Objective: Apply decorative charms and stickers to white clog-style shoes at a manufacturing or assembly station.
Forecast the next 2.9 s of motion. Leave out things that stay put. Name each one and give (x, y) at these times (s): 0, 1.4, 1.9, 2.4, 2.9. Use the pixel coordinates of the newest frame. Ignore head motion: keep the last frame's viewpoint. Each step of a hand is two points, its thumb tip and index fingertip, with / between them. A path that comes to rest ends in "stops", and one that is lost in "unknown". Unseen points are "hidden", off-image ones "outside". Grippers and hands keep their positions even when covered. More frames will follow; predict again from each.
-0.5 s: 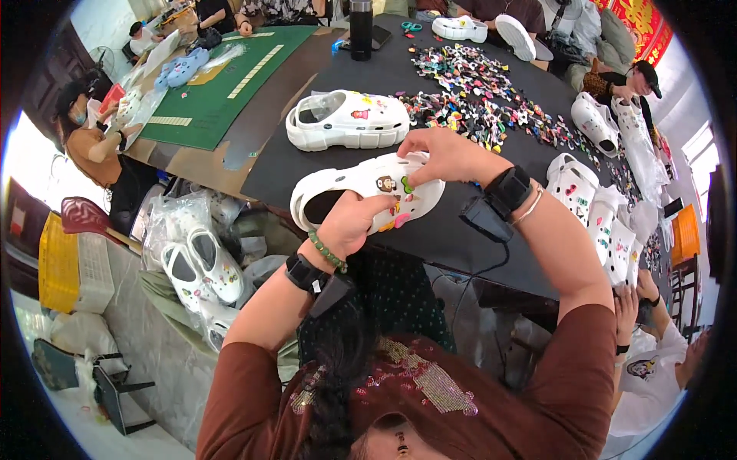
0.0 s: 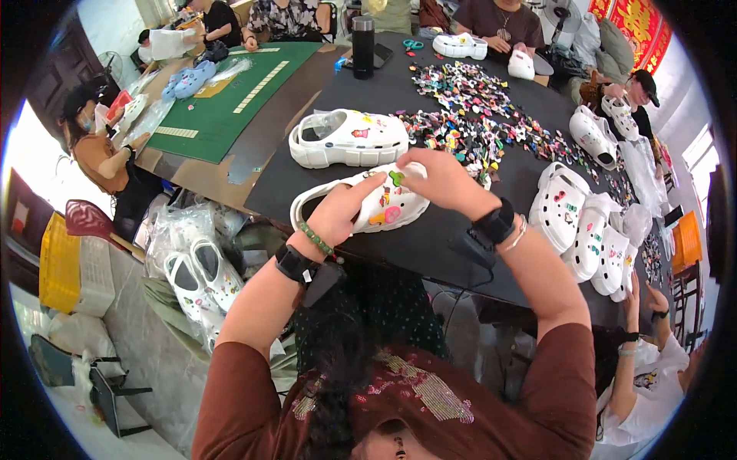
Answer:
white clog with colorful charms: (364, 200) (352, 184) (286, 134) (266, 103) (272, 79)
white clog with pink charms: (349, 139) (358, 133) (268, 93) (241, 91) (239, 81)
left hand: (381, 188)/(390, 185) (319, 165)/(322, 146) (259, 131)/(249, 125) (244, 104)/(233, 104) (239, 111)/(234, 108)
right hand: (405, 187)/(404, 168) (442, 237)/(442, 232) (444, 244)/(442, 237) stops

